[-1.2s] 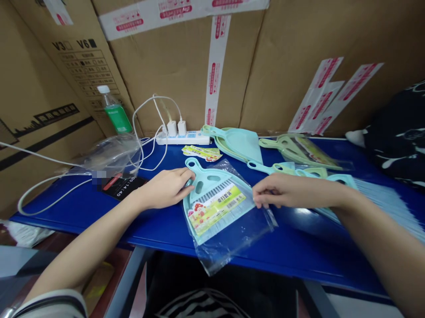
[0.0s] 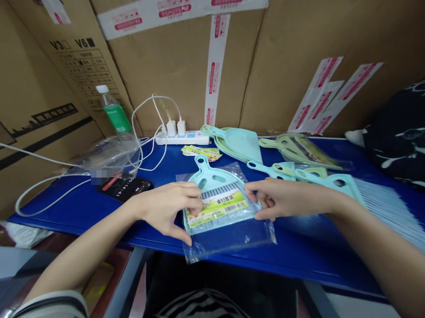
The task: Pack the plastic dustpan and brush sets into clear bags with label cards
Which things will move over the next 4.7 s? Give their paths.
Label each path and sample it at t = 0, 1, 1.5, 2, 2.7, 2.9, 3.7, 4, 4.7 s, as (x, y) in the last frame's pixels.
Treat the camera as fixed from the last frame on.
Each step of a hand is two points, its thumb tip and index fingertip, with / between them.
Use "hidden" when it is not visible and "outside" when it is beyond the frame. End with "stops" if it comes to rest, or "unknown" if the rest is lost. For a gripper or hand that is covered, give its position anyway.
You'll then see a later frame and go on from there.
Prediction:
light blue dustpan and brush set in clear bag with label: (220, 202) (223, 189) stops
left hand: (196, 247)/(192, 220) (199, 208)/(197, 208) (198, 209)/(197, 207) (199, 208)/(199, 206) (201, 207)/(202, 202) (201, 207)/(202, 202) (196, 202)/(200, 203) (193, 200)/(200, 203) (197, 199)/(196, 203)
right hand: (256, 217)/(259, 203) (248, 210)/(256, 207) (245, 216)/(254, 209) (249, 206)/(256, 211) (245, 205)/(251, 209) (244, 205)/(248, 210) (242, 207)/(249, 212) (244, 208)/(247, 212) (245, 207)/(251, 214)

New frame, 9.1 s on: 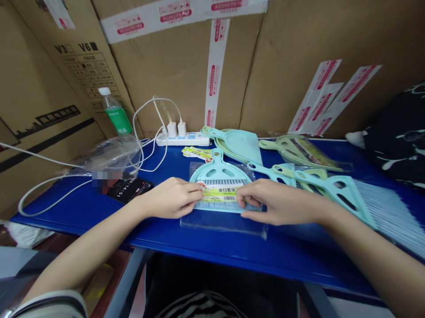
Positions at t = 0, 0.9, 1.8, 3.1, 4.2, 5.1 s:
left hand: (196, 201)/(195, 205) (192, 205)/(194, 210) (190, 207)/(191, 212) (197, 200)/(193, 204) (188, 193)/(195, 195) (198, 198)/(211, 195)
right hand: (244, 213)/(248, 214) (252, 210)/(252, 216) (236, 209)/(235, 204) (238, 209)/(230, 211) (250, 195)/(240, 196) (249, 195)/(243, 198)

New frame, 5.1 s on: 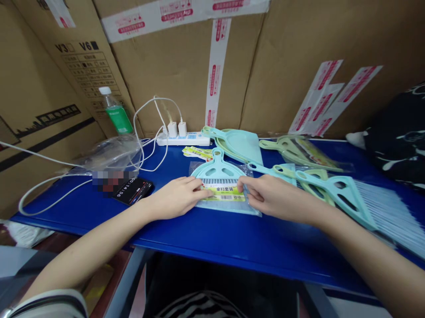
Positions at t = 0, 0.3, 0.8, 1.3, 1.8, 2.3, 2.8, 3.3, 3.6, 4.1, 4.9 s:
left hand: (198, 198)/(212, 195) (198, 199)/(213, 195) (198, 199)/(212, 195) (197, 199)/(212, 195) (196, 199)/(213, 197) (189, 192)/(194, 196) (189, 190)/(188, 196) (189, 190)/(192, 193) stops
right hand: (250, 195)/(243, 198) (249, 194)/(242, 198) (239, 194)/(235, 200) (240, 199)/(221, 203) (243, 197)/(220, 201) (260, 192)/(245, 204) (257, 191)/(252, 206) (254, 192)/(252, 206) (251, 196)/(256, 206) (254, 200)/(255, 204) (249, 197)/(259, 201)

